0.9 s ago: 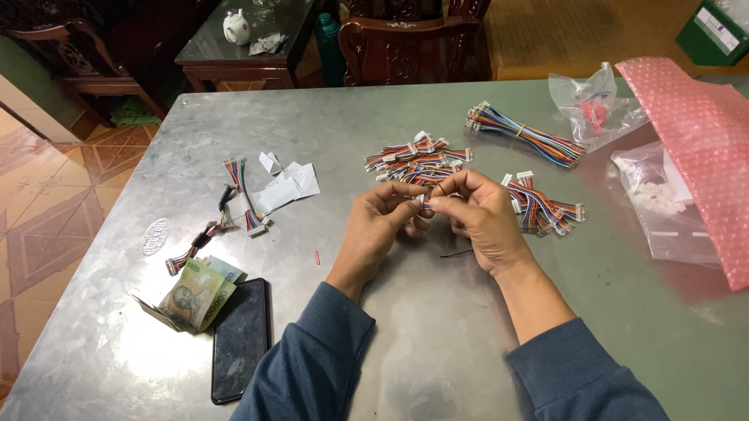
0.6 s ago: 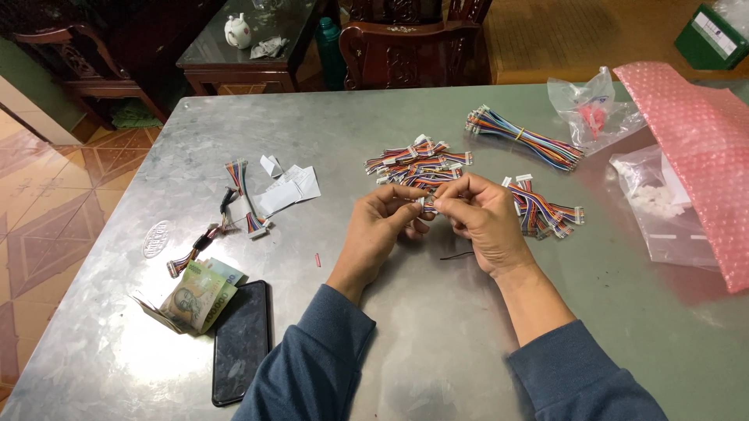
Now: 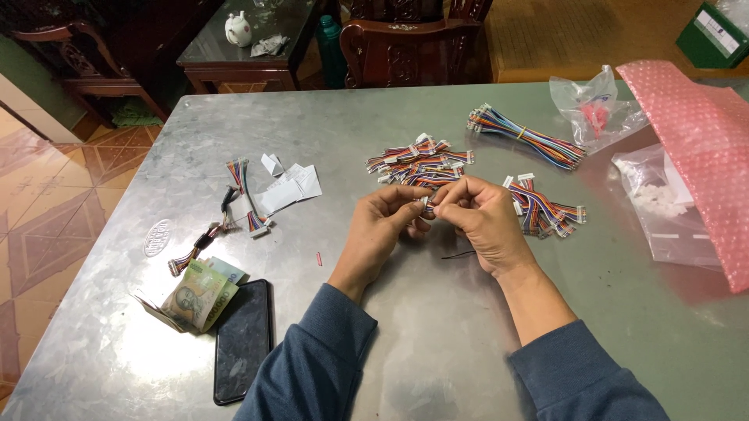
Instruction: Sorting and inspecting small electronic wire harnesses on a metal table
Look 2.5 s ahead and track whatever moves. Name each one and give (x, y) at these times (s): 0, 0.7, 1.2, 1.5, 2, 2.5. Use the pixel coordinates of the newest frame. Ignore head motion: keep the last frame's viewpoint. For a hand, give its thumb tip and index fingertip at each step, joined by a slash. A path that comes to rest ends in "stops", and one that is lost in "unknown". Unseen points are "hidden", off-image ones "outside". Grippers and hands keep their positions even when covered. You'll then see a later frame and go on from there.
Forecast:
short multicolored wire harness with white connectors: (431, 207) (514, 188) (519, 193) (519, 193) (519, 193) hidden
short multicolored wire harness: hidden (425, 184) (425, 184) (425, 184) (427, 182) (451, 172)
left hand: (422, 204)/(428, 191) (378, 190)/(388, 180) (405, 216)/(407, 200) (402, 212)/(406, 200) (390, 204)/(401, 197) (387, 204)/(392, 195)
right hand: (437, 213)/(441, 209) (516, 185)/(523, 183) (449, 208)/(441, 180) (440, 212)/(442, 206) (445, 192)/(442, 193) (474, 184)/(468, 176)

